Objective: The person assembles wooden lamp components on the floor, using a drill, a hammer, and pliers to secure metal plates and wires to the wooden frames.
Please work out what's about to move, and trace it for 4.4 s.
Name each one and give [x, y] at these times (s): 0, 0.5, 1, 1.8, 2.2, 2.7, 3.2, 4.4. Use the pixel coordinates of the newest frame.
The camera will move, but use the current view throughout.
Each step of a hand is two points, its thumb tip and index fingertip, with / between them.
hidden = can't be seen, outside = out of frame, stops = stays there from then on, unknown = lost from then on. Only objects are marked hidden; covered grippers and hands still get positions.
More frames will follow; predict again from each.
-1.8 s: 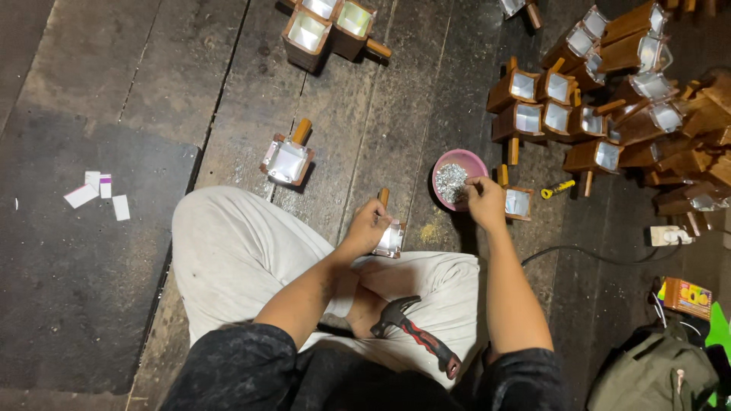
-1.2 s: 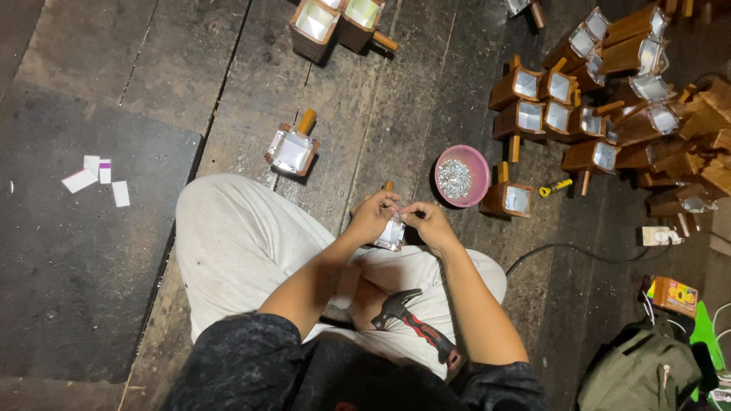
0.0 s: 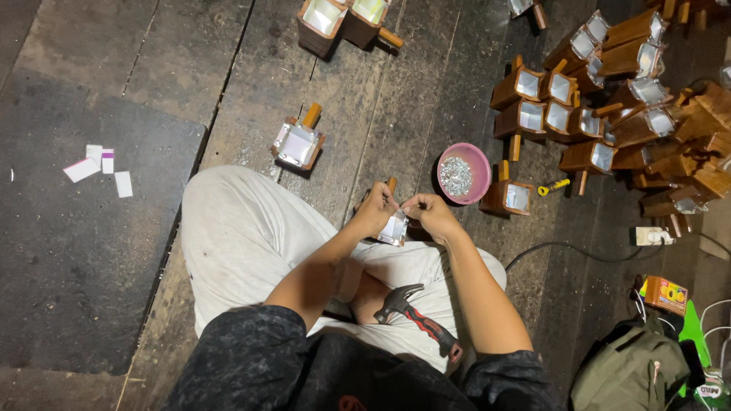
claw hammer with red and black handle: [418, 320] [418, 320] [418, 320] [418, 320] [418, 320] [419, 315] [442, 271] [423, 240]
right hand: [404, 209]/[403, 206] [403, 209]/[402, 204] [403, 210]/[403, 204] [402, 209]/[402, 206] [399, 210]/[406, 205] [407, 317]/[422, 298] [431, 283]/[445, 260] [414, 250]/[420, 244]

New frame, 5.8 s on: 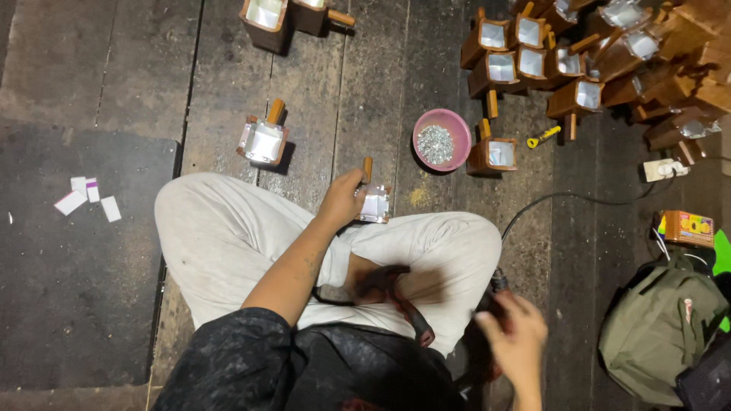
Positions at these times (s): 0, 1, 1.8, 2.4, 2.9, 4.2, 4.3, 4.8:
red corded electric drill: [500, 314] [563, 269] [414, 185] [404, 183] [396, 182] [375, 179] [376, 178] [488, 214]
right hand: [482, 315]/[499, 299] [572, 307]/[605, 283] [458, 220]/[471, 173] [454, 218]/[464, 171] [449, 219]/[458, 170] [430, 215]/[445, 164] [430, 215]/[445, 165] [530, 260]/[563, 229]

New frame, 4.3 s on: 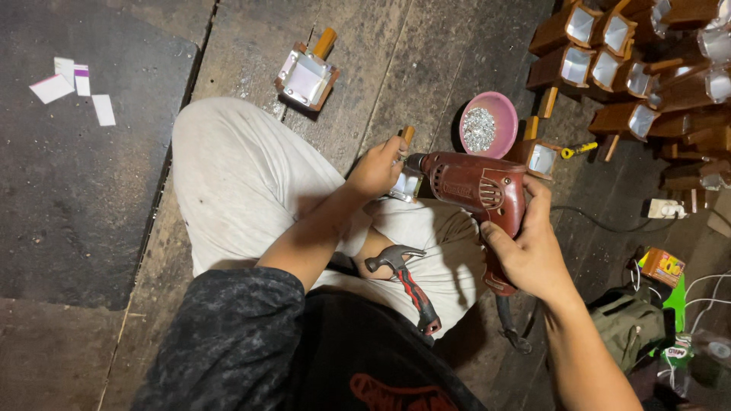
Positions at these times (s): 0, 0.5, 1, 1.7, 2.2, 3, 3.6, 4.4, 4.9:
red corded electric drill: [477, 190] [574, 256] [495, 327] hidden hidden [486, 319] stops
right hand: [486, 226]/[518, 177] [566, 294]/[603, 270] [498, 349]/[487, 331] [526, 202]/[540, 193] [468, 145]/[468, 138] [495, 135]/[496, 135] [427, 168]/[425, 164] [407, 161]/[409, 155] [411, 161]/[420, 160]

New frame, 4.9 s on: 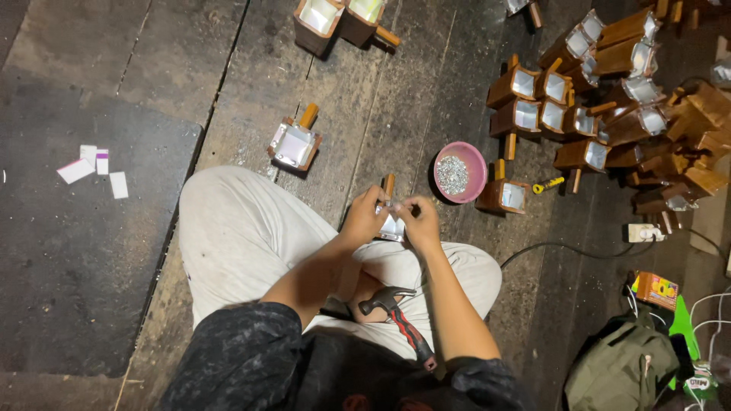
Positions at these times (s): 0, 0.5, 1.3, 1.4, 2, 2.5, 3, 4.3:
claw hammer with red and black handle: [403, 325] [400, 327] [416, 242] [410, 235] [421, 239] [430, 251] [447, 257] [437, 260]
left hand: [385, 209]/[382, 201] [383, 212]/[384, 205] [387, 211]/[382, 205] [387, 212]/[382, 207] [388, 211]/[382, 206] [392, 217]/[389, 208] [392, 221]/[399, 216] [392, 223]/[402, 218]
right hand: [395, 207]/[403, 205] [401, 345]/[407, 331] [404, 247]/[414, 225] [404, 248]/[414, 224] [409, 245]/[420, 224] [418, 259]/[439, 232] [432, 268]/[453, 245] [428, 269]/[447, 250]

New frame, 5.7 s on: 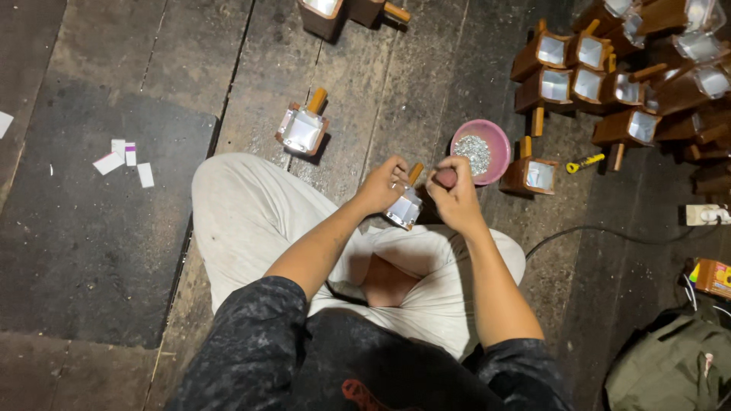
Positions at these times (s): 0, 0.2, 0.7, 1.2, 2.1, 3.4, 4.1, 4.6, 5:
claw hammer with red and black handle: [441, 185] [423, 172] [412, 172] [448, 174] [547, 260] [522, 243] stops
red corded electric drill: hidden hidden hidden hidden hidden [573, 351] [506, 211] [490, 205] [487, 202]
right hand: [428, 183]/[440, 166] [414, 177]/[421, 158] [404, 173]/[412, 156] [434, 163]/[448, 151] [571, 268]/[564, 263] [566, 389]/[594, 368] [516, 251]/[550, 204] [505, 240]/[532, 192] [496, 234]/[523, 190]

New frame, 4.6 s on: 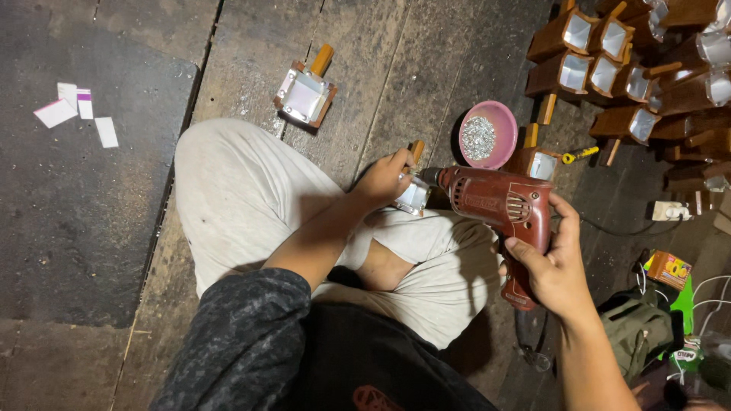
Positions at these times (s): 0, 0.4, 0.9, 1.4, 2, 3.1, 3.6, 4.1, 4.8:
red corded electric drill: [500, 203] [500, 202] [487, 200] [486, 200] [485, 199] [490, 336] [485, 330] hidden hidden
right hand: [516, 244]/[549, 197] [510, 239]/[543, 196] [499, 241]/[529, 195] [498, 242]/[528, 196] [497, 238]/[528, 192] [490, 360]/[482, 341] [502, 324]/[518, 325] [468, 141]/[468, 135] [481, 137]/[483, 129]

